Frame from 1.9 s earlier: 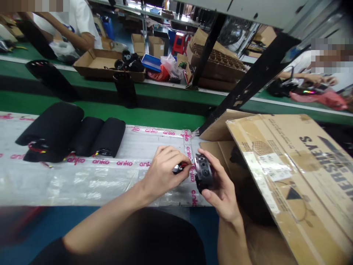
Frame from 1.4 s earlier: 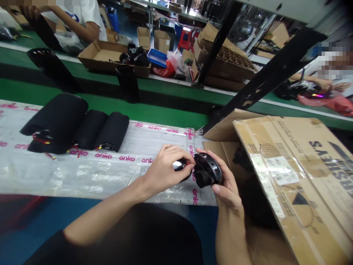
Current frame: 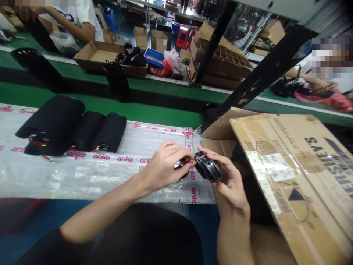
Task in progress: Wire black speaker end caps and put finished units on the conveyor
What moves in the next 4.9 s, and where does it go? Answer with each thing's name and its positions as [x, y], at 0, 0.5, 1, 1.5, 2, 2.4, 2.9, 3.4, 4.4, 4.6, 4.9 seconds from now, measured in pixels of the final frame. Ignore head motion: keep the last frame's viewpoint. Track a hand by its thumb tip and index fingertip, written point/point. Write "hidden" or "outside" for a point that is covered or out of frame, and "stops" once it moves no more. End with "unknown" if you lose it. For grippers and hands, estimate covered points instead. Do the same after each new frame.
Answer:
black cylindrical speaker: [180, 167] [180, 169] [182, 169] [180, 165] [180, 167] [182, 169] [179, 172] [180, 173] [167, 165] [166, 167] [176, 168]
black end cap with strap: [207, 167] [207, 166] [207, 167] [204, 168] [205, 167] [205, 164] [200, 166] [199, 166] [181, 167] [180, 168] [176, 165]
left hand: [193, 162]/[193, 162] [190, 164]/[194, 165] [191, 164]/[194, 165] [190, 159]/[191, 160] [190, 160]/[191, 159] [191, 158]/[192, 159] [186, 163]/[189, 161] [184, 161]/[191, 162] [175, 164]/[185, 156] [164, 152]/[175, 149] [167, 158]/[174, 150]
right hand: [209, 179]/[208, 158] [213, 179]/[208, 156] [211, 180]/[207, 154] [202, 183]/[208, 153] [202, 181]/[208, 151] [203, 173]/[205, 148] [199, 178]/[205, 148] [199, 180]/[205, 149] [175, 187]/[183, 148] [172, 185]/[178, 150] [186, 171]/[193, 146]

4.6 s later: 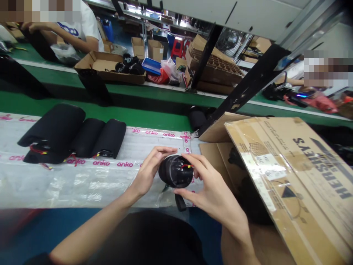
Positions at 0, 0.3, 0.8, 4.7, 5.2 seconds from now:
black cylindrical speaker: [167, 170] [176, 171] [174, 172] [126, 90] [126, 90]
black end cap with strap: [180, 171] [177, 167] [178, 168] [120, 75] [120, 75]
black cylindrical speaker: [197, 118] [197, 118] [197, 118] [178, 133] [159, 163]
left hand: [164, 156]/[175, 152] [167, 162]/[173, 153] [164, 165]/[170, 160] unknown
right hand: [173, 188]/[178, 154] [186, 173]/[191, 149] [188, 171]/[186, 164] [178, 137]/[191, 118] [216, 155]/[218, 146]

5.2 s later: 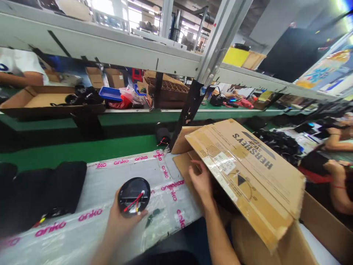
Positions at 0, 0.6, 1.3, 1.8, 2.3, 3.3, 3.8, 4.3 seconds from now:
black cylindrical speaker: [134, 197] [137, 201] [136, 203] [139, 202] [142, 201] [139, 204] stops
black end cap with strap: [195, 169] [180, 171] [162, 200] [166, 192] stops
left hand: [147, 206]/[131, 186] [147, 211]/[131, 186] [142, 225]/[132, 184] [143, 214]/[130, 185] [138, 213]/[128, 190] [135, 198]/[144, 185] [131, 189]/[119, 204] [128, 190]/[131, 189]
right hand: [187, 167]/[187, 158] [184, 181]/[183, 184] [162, 206]/[156, 188] [146, 210]/[150, 182] [145, 209]/[153, 183] [142, 183]/[148, 185] [145, 183]/[142, 188] [162, 191]/[160, 171]

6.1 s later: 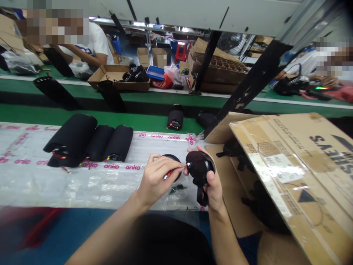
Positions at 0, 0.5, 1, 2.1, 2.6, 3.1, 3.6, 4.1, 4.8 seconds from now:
black cylindrical speaker: [170, 166] [168, 169] [160, 170] [158, 170] [155, 173] [152, 170] [163, 173] [168, 162] [167, 170]
black end cap with strap: [199, 166] [192, 168] [186, 165] [175, 172] [163, 171] [160, 171] [164, 183] [169, 165] [168, 169]
left hand: [181, 167]/[184, 169] [183, 168]/[181, 168] [169, 180]/[171, 181] [170, 169]/[172, 165] [160, 168]/[170, 155] [154, 178]/[160, 161] [151, 195]/[159, 173] [165, 168]/[170, 160] [169, 155]/[180, 158]
right hand: [209, 168]/[198, 149] [196, 173]/[187, 149] [193, 162]/[184, 146] [172, 193]/[170, 153] [160, 185]/[176, 147] [176, 182]/[183, 163] [174, 202]/[182, 179] [179, 182]/[186, 167] [182, 177]/[184, 167]

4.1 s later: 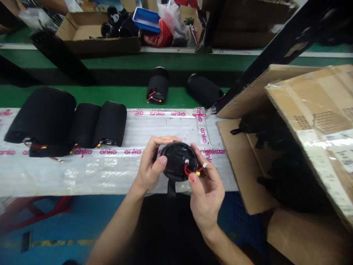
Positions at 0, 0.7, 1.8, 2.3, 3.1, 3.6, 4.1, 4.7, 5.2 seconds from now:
black cylindrical speaker: hidden hidden [175, 172] [162, 41] [114, 46] stops
black end cap with strap: hidden hidden [176, 168] [167, 20] [105, 13] stops
black cylindrical speaker: [158, 85] [158, 85] [158, 85] [119, 56] [159, 149] [178, 152] [185, 162] [185, 167] [188, 166]
left hand: [170, 158]/[176, 146] [175, 140]/[190, 141] [166, 89]/[160, 79] [132, 75]/[112, 38] [167, 158]/[148, 131] [182, 164]/[168, 131] [180, 168]/[173, 143] [183, 170]/[173, 144] [177, 173]/[183, 174]
right hand: [189, 172]/[197, 153] [193, 166]/[195, 153] [172, 169]/[180, 145] [154, 64]/[164, 54] [178, 140]/[170, 117] [188, 157]/[187, 135] [186, 167]/[193, 146] [193, 176]/[188, 178] [192, 174]/[190, 175]

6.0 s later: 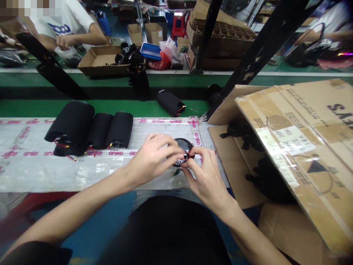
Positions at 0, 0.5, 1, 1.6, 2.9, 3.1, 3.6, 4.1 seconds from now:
black end cap with strap: hidden hidden hidden hidden [212, 142] [201, 148] stops
left hand: [179, 151]/[180, 150] [182, 143]/[189, 141] [173, 139]/[164, 147] [178, 142]/[178, 142] [178, 154]/[177, 150] [178, 156]/[181, 145] [182, 152]/[183, 153] [190, 152]/[190, 153]
right hand: [186, 165]/[183, 166] [187, 136]/[189, 142] [188, 140]/[186, 142] [188, 140]/[188, 146] [219, 150]/[213, 149] [213, 156]/[206, 149] [191, 166]/[187, 165] [200, 149]/[201, 155]

